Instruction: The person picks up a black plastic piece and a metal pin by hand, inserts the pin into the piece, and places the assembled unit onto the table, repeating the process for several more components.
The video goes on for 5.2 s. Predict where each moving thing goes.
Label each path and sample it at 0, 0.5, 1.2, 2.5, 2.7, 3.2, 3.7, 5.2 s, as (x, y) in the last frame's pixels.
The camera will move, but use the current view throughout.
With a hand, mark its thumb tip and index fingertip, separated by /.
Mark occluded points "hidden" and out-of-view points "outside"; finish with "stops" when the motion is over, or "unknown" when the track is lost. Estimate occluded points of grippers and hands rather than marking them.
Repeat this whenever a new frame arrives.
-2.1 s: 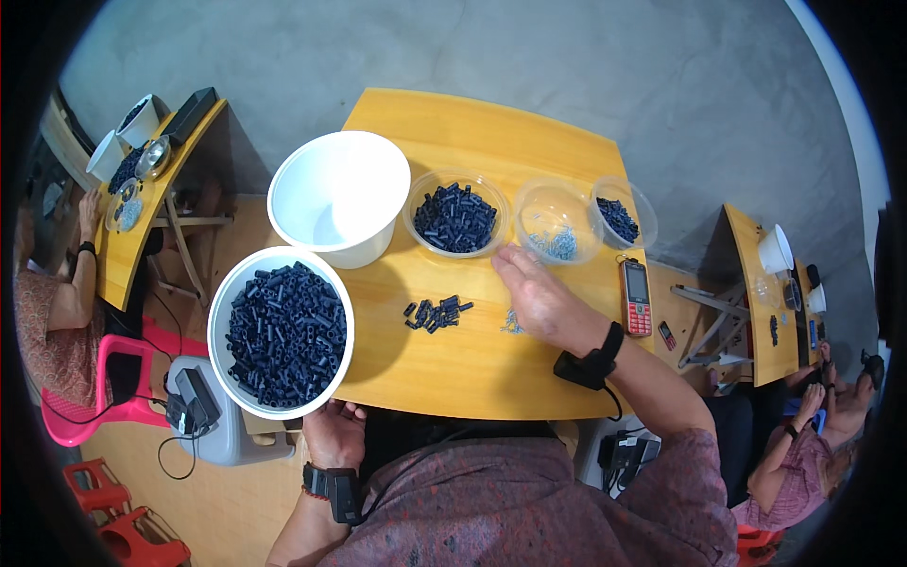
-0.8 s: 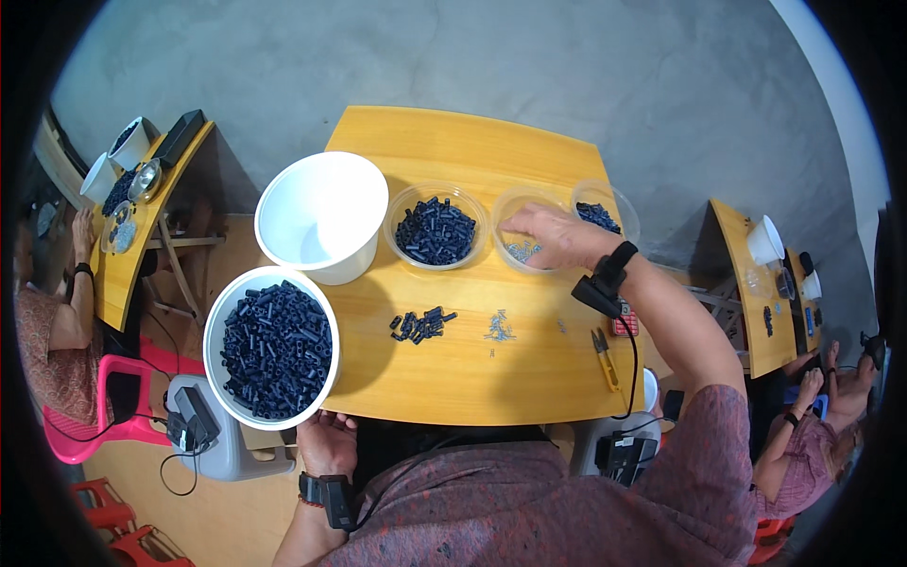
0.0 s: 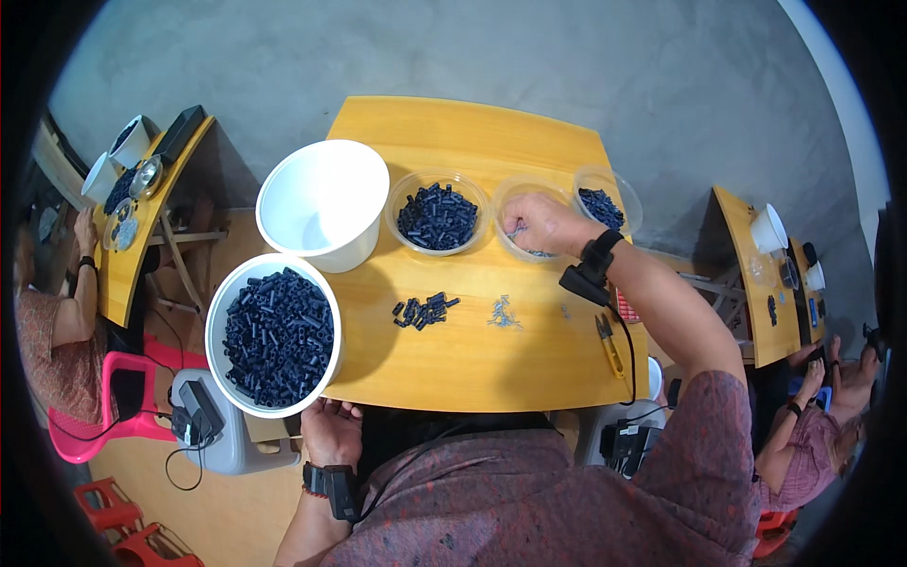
bunch of small metal pins: (517, 228) (523, 228) (510, 310) hidden hidden hidden hidden hidden
right hand: (517, 237)/(517, 230) (533, 230)/(528, 227) (522, 312)/(511, 307) (541, 297)/(527, 287) (537, 297)/(520, 283) (534, 302)/(515, 291) (531, 306)/(509, 291) (519, 305)/(509, 293)

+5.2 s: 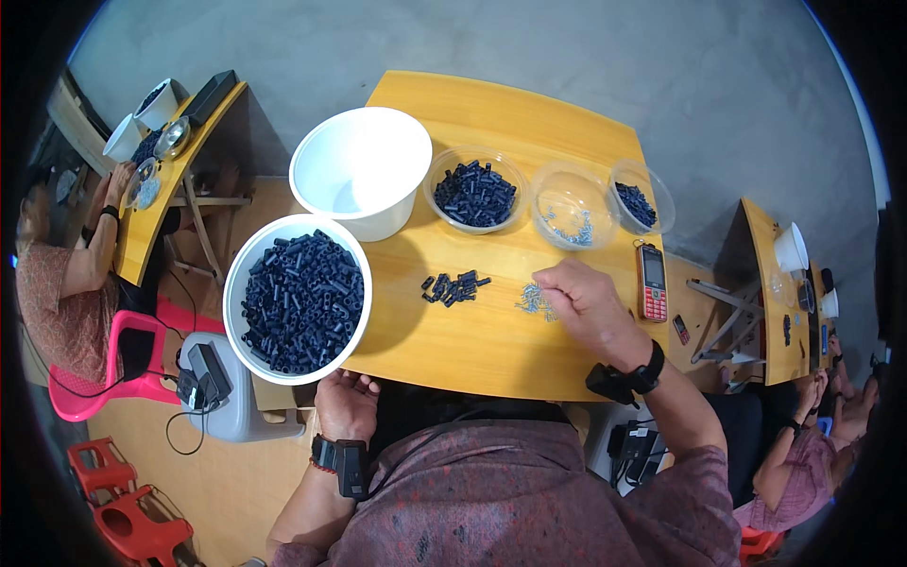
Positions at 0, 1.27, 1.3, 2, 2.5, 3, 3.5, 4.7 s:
black plastic tube piece: hidden (487, 345) (480, 356) (463, 402) (467, 361) (455, 362) (457, 363) (464, 368)
left hand: (336, 358)/(348, 356) (436, 402)/(444, 410) (441, 407)/(448, 414) (457, 404)/(453, 399) (462, 366)/(465, 357) (449, 367)/(452, 357) (450, 367)/(454, 356) (463, 373)/(460, 369)
right hand: (551, 291)/(543, 278) (498, 346)/(493, 339) (495, 352)/(489, 346) (474, 411)/(469, 399) (571, 322)/(571, 317) (560, 337)/(559, 334) (560, 336)/(561, 332) (476, 365)/(472, 360)

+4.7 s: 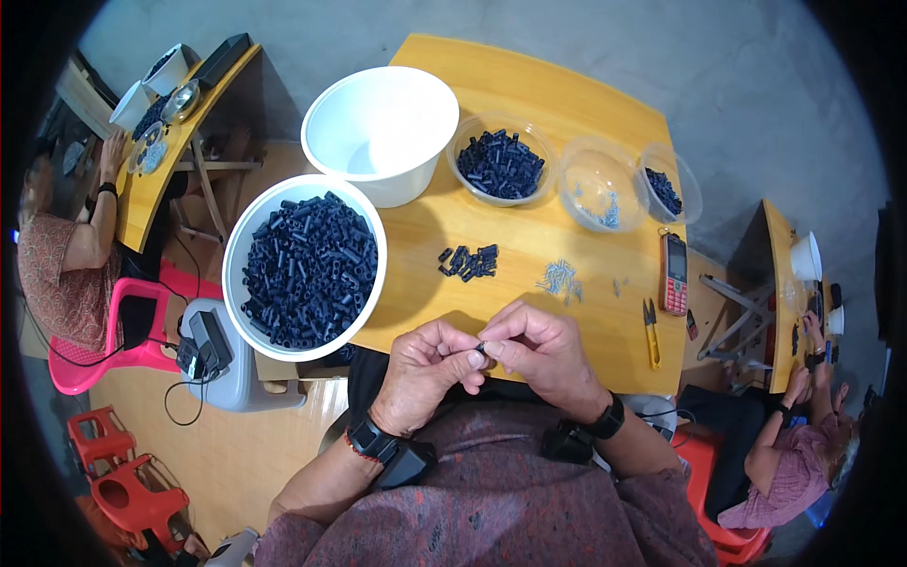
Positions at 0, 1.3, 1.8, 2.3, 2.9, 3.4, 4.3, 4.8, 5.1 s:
left hand: (478, 354)/(474, 350) (476, 352)/(475, 348) (474, 350)/(471, 345) (474, 349)/(469, 348) (472, 347)/(469, 345) (465, 338)/(464, 334) (464, 340)/(466, 333) (465, 339)/(465, 337) (467, 340)/(464, 340)
right hand: (492, 346)/(488, 340) (492, 346)/(490, 340) (499, 344)/(491, 340) (495, 349)/(487, 344) (496, 345)/(485, 336) (499, 283)/(501, 277) (494, 327)/(485, 320) (485, 325)/(481, 319) (484, 325)/(478, 322)

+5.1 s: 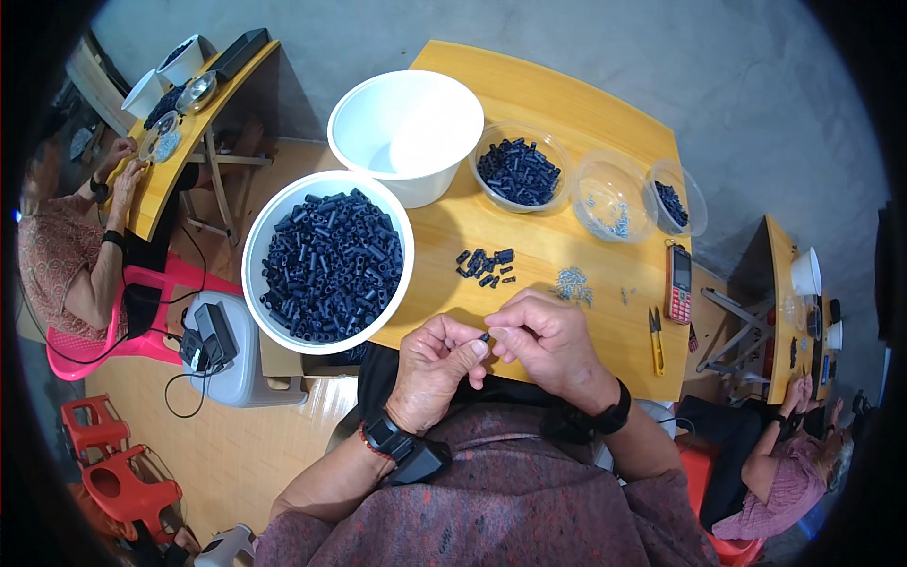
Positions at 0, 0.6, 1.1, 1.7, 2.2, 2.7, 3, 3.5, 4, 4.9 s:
black plastic tube piece: hidden hidden hidden hidden hidden hidden hidden (501, 255) (507, 275) (508, 346)
left hand: (481, 341)/(478, 341) (478, 341)/(480, 336) (480, 344)/(484, 341) (489, 349)/(492, 348) (485, 356)/(487, 354) (495, 351)/(492, 363) (438, 370)/(431, 386) (335, 337)/(334, 353) (399, 386)/(392, 387) (509, 351)/(504, 343)
right hand: (499, 327)/(493, 324) (510, 331)/(500, 316) (496, 344)/(493, 338) (494, 360)/(501, 334) (489, 368)/(489, 340) (529, 259)/(524, 240) (517, 255)/(511, 244) (516, 256)/(516, 250) (518, 279)/(518, 272) (560, 346)/(557, 336)

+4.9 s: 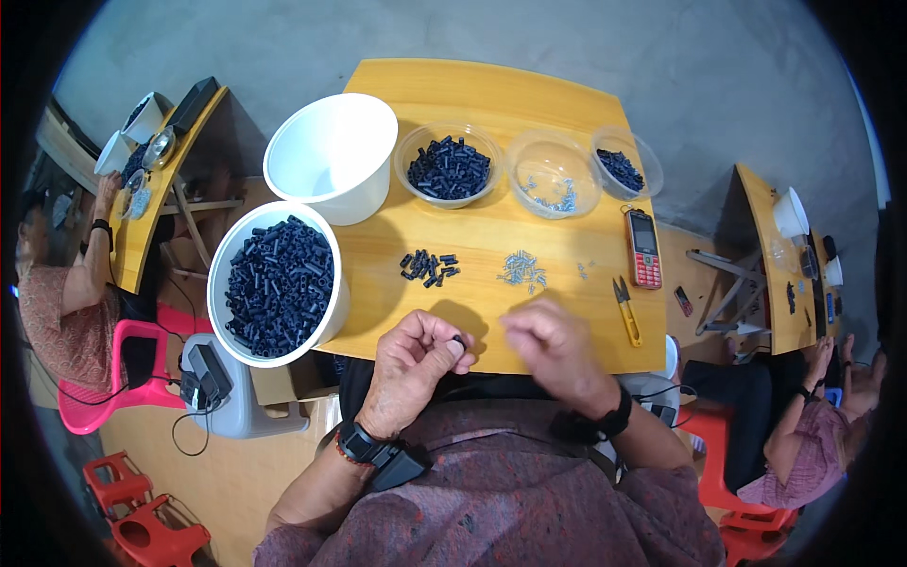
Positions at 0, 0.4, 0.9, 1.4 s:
right hand: (517, 332)/(512, 322) (549, 304)/(540, 291) (548, 308)/(548, 300) (528, 309)/(524, 302)

